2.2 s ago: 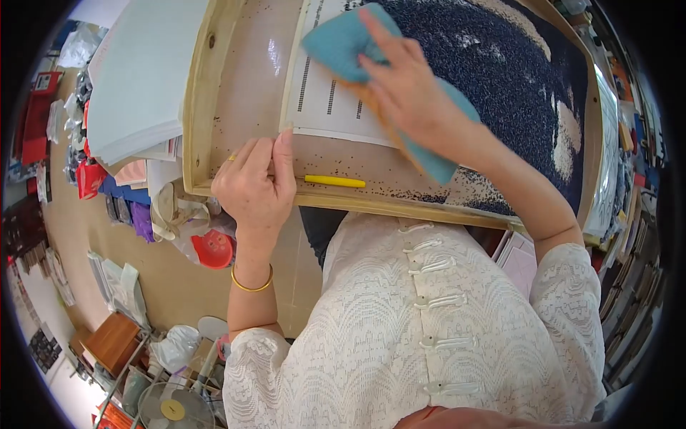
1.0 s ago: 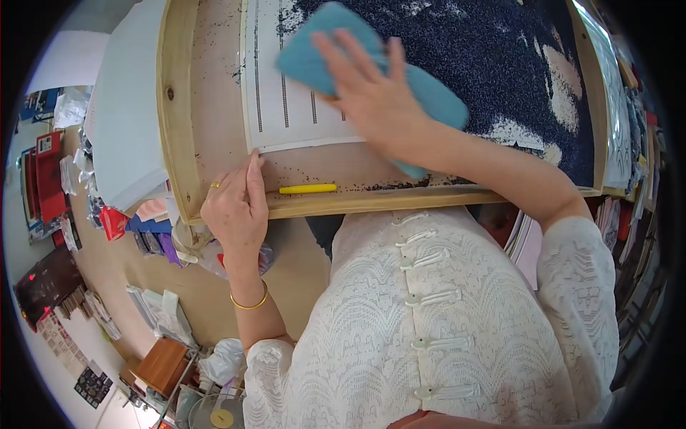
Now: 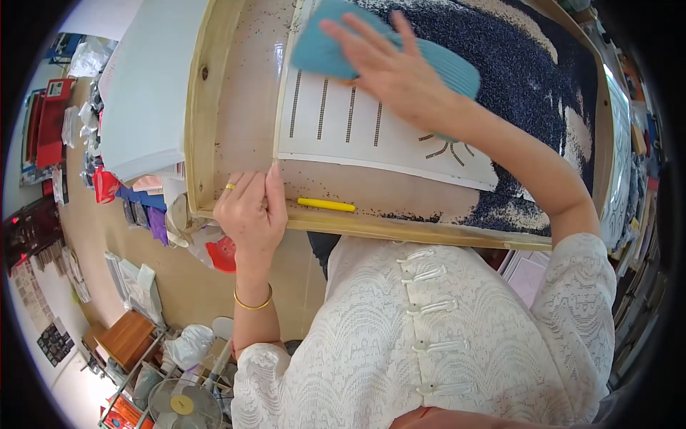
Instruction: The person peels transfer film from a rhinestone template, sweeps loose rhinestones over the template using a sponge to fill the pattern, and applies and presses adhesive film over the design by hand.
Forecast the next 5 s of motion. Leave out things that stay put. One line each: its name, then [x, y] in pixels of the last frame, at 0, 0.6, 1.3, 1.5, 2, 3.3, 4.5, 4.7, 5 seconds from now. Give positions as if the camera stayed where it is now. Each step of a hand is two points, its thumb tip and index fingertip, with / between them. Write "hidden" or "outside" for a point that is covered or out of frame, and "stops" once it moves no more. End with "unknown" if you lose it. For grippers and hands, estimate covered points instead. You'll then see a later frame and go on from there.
blue cloth-covered sponge: [384, 64] [345, 103] [328, 76] [310, 43] [314, 18] outside [434, 45] [407, 55] [375, 5]
right hand: [361, 74]/[346, 53] [330, 130]/[309, 111] [312, 108]/[287, 91] [290, 72]/[280, 59] [287, 39]/[284, 27] outside [404, 27]/[410, 13] [384, 45]/[384, 22] [342, 4]/outside

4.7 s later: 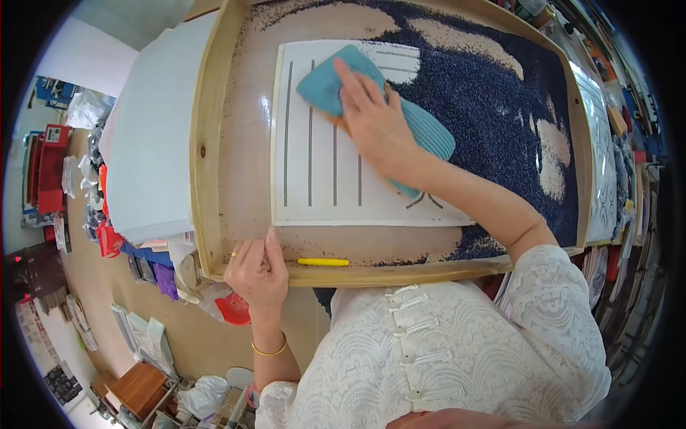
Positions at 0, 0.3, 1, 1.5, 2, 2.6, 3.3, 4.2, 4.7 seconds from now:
blue cloth-covered sponge: [377, 116] [344, 69] [403, 76] [445, 79] [452, 174] [461, 188] [439, 169] [406, 103] [425, 87]
left hand: [269, 232]/[270, 251] [267, 231]/[268, 250] [266, 232]/[267, 248] [267, 234]/[268, 254] [270, 232]/[271, 238] [267, 234]/[270, 243] [265, 235]/[267, 243] [313, 248]/[314, 256] [335, 237]/[335, 246]
right hand: [356, 110]/[354, 87] [315, 74]/[315, 59] [373, 68]/[373, 62] [415, 62]/[426, 53] [450, 165]/[448, 137] [442, 185]/[453, 160] [411, 163]/[422, 140] [373, 104]/[364, 89] [395, 74]/[398, 64]

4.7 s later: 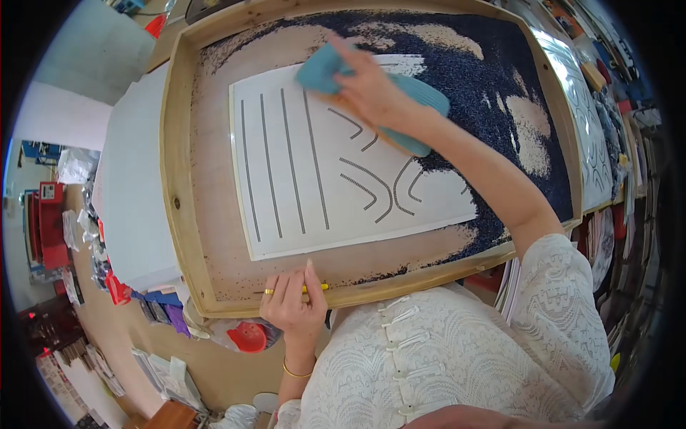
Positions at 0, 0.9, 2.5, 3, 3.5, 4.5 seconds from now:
blue cloth-covered sponge: [373, 94] [412, 149] [381, 77] [445, 68] [392, 61] [508, 138]
left hand: [303, 265]/[305, 273] outside outside [361, 351]/[351, 350] [348, 273]/[345, 271] [356, 272]/[352, 268]
right hand: [340, 89]/[341, 78] [386, 150]/[386, 127] [349, 85]/[340, 68] [417, 56]/[420, 51] [366, 63]/[366, 51] [500, 123]/[496, 121]

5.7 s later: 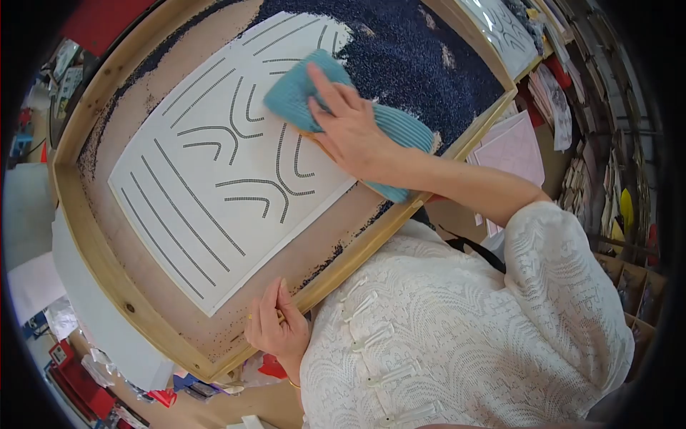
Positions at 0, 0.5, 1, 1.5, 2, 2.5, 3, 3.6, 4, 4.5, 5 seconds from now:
blue cloth-covered sponge: [348, 120] [387, 93] [367, 99] [396, 57] [342, 19] [310, 42] [351, 20] [358, 13] outside [262, 39] [296, 8]
right hand: [326, 132]/[319, 102] [372, 97]/[359, 73] [337, 110]/[339, 83] [381, 67]/[366, 47] [320, 31]/[308, 22] [288, 73]/[278, 54] [330, 31]/[318, 19] [337, 24]/[330, 16] [310, 14]/[304, 3] [251, 74]/[234, 63] [275, 20]/[268, 13]

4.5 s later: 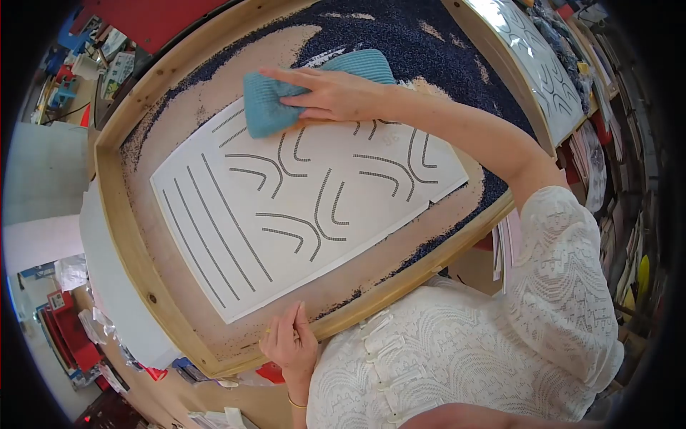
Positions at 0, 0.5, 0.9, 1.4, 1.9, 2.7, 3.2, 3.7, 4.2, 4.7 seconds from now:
blue cloth-covered sponge: [318, 91] [357, 52] [321, 48] [386, 69] [333, 54] [372, 53] [403, 34] [436, 34] [420, 32] [420, 32]
white backing sheet: [111, 287] [111, 287] [111, 287] [111, 287] [111, 287] [111, 287] [111, 287] [111, 287] [111, 287] [137, 318]
left hand: [298, 306]/[295, 306] [298, 307]/[295, 306] [296, 305]/[294, 305] [297, 306]/[296, 305] [296, 305]/[295, 304] [298, 306]/[296, 305] [295, 306]/[294, 305] [255, 337]/[250, 333] [177, 352]/[154, 336] [173, 364]/[166, 354]
right hand: [304, 114]/[288, 98] [333, 57]/[327, 47] [295, 68]/[294, 54] [367, 81]/[358, 65] [317, 75]/[308, 64] [349, 63]/[346, 53] [378, 27]/[376, 23] [405, 28]/[407, 22] [315, 119]/[293, 106] [261, 330]/[235, 335]

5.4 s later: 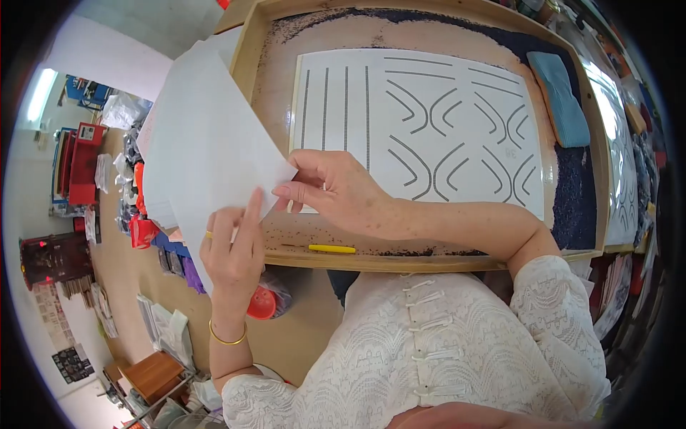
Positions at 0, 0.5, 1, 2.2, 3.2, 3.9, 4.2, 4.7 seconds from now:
white backing sheet: [214, 161] [223, 159] [186, 166] [191, 156] [243, 63] [174, 103] [129, 119] [129, 116]
clear adhesive transfer film: [217, 161] [236, 158] [282, 168] [338, 105] [508, 54] [468, 112] [491, 142] [473, 150]
left hand: [246, 219]/[255, 191] [292, 237]/[280, 195] [148, 188]/[155, 174] [138, 180]/[116, 131] [87, 147]/[98, 147] [62, 166]/[60, 158] [67, 192]/[57, 168] [64, 182]/[58, 157]
right hand: [279, 193]/[278, 192] [302, 213]/[293, 221] [343, 119]/[330, 135] [444, 18]/[424, 8] unknown

